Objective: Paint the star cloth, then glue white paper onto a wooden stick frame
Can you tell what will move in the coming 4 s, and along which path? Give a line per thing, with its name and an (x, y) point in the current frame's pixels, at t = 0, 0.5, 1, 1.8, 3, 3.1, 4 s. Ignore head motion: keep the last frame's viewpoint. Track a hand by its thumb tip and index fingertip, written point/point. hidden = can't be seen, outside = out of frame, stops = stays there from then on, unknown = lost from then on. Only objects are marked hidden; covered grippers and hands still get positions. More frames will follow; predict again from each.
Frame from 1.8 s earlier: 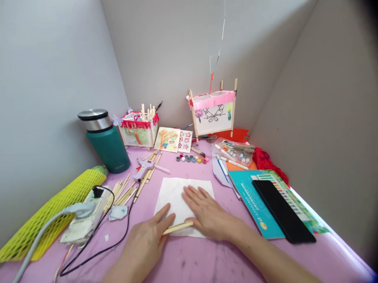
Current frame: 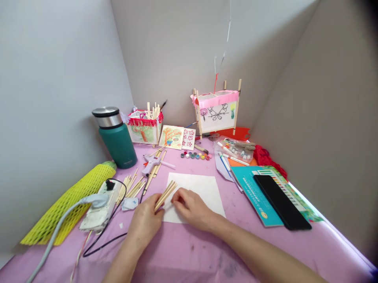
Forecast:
wooden stick: (165, 196) (165, 186) (185, 178) (182, 174) (174, 227) (173, 232) (188, 217)
left hand: (159, 210)/(165, 200) (166, 194)/(168, 198) (183, 183)/(183, 178) (180, 185)/(181, 184) (159, 231)/(168, 224) (157, 234)/(167, 226) (175, 221)/(181, 203)

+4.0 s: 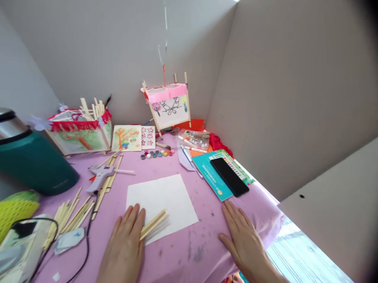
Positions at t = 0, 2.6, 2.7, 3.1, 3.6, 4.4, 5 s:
wooden stick: hidden hidden hidden hidden (153, 233) (143, 182) (140, 199)
wooden stick: (153, 223) (153, 223) (153, 222) (152, 219) (148, 216) (132, 183) (131, 187)
left hand: (138, 234)/(144, 211) (136, 236)/(144, 211) (135, 237)/(144, 211) (134, 237)/(144, 211) (127, 242)/(139, 225) (144, 186)/(145, 194) (143, 194)/(141, 204)

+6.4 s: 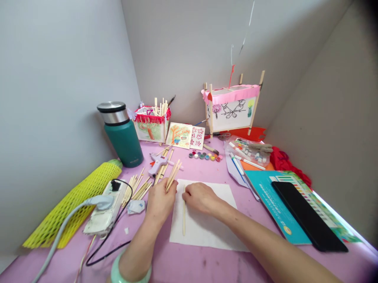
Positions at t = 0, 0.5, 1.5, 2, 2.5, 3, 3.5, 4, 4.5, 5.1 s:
wooden stick: hidden (189, 177) (198, 186) (198, 186) (198, 185) (198, 186) (198, 185) (197, 185) (205, 184) (202, 186)
wooden stick: (173, 175) (181, 178) (181, 181) (187, 187) (186, 187) (185, 187) (185, 187) (184, 187) (180, 181) (180, 186)
left hand: (175, 182)/(175, 190) (190, 183)/(194, 193) (188, 191)/(186, 190) (184, 196)/(185, 197) (184, 197)/(186, 194) (186, 196)/(186, 193) (186, 196)/(185, 192) (185, 196)/(185, 192) (185, 188)/(183, 188) (184, 194)/(182, 198)
right hand: (187, 194)/(189, 201) (201, 181)/(199, 183) (203, 186)/(199, 187) (203, 186)/(200, 187) (202, 185)/(199, 187) (202, 185)/(200, 188) (202, 185)/(201, 189) (202, 185)/(200, 188) (223, 170)/(218, 169) (209, 185)/(207, 185)

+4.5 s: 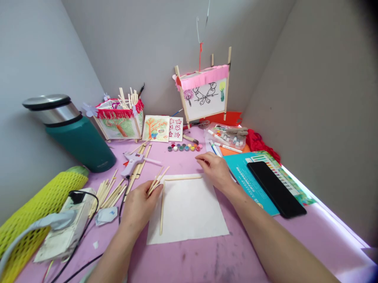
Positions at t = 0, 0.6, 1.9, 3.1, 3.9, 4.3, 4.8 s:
wooden stick: (159, 178) (161, 183) (166, 183) (170, 183) (181, 210) (187, 226) (185, 228)
wooden stick: (156, 179) (157, 184) (161, 184) (165, 184) (159, 184) (141, 168) (144, 172)
left hand: (161, 186)/(160, 186) (161, 192)/(160, 196) (162, 193)/(159, 200) (171, 191)/(169, 195) (162, 187)/(158, 201) (144, 178)/(149, 185) (147, 178)/(152, 183)
right hand: (200, 160)/(195, 160) (187, 177)/(185, 178) (185, 177)/(184, 180) (178, 184)/(171, 182) unknown

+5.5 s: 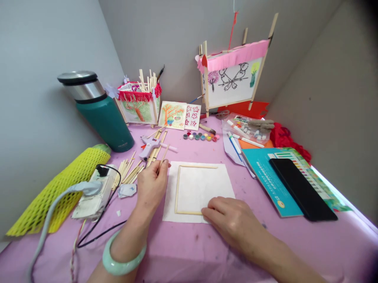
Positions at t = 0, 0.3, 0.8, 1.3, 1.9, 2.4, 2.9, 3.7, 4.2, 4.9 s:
wooden stick: (196, 213) (196, 212) (207, 212) stops
wooden stick: (164, 156) (167, 157) (201, 171) (201, 167) (226, 188) (225, 188) (224, 191) (222, 194) (220, 193) (224, 193)
left hand: (167, 162)/(169, 168) (171, 163)/(172, 170) (193, 180)/(201, 175) (192, 179)/(195, 181) (202, 201)/(201, 202) (201, 212)/(199, 214) (200, 212)/(199, 214) (196, 175)/(194, 179) (195, 163)/(196, 166) (194, 164)/(196, 167)
right hand: (211, 214)/(209, 219) (211, 213)/(208, 217) (200, 173)/(195, 173) (207, 165)/(204, 170) (223, 171)/(226, 179) (222, 173)/(223, 181) (224, 178)/(218, 177) (218, 178)/(222, 184) (219, 179)/(221, 183) (224, 179)/(226, 182)

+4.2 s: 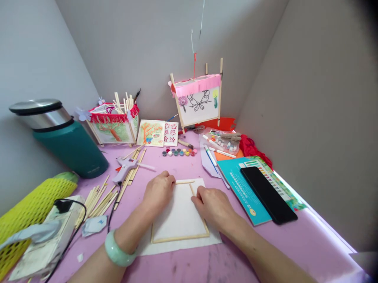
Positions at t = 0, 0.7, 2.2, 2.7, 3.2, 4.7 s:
wooden stick: (180, 237) (180, 237) (180, 237) (180, 237) (201, 237) (198, 235)
left hand: (172, 182)/(175, 185) (172, 183)/(175, 185) (171, 184)/(175, 186) (172, 183)/(175, 186) (191, 226)/(191, 225) (190, 233)/(191, 239)

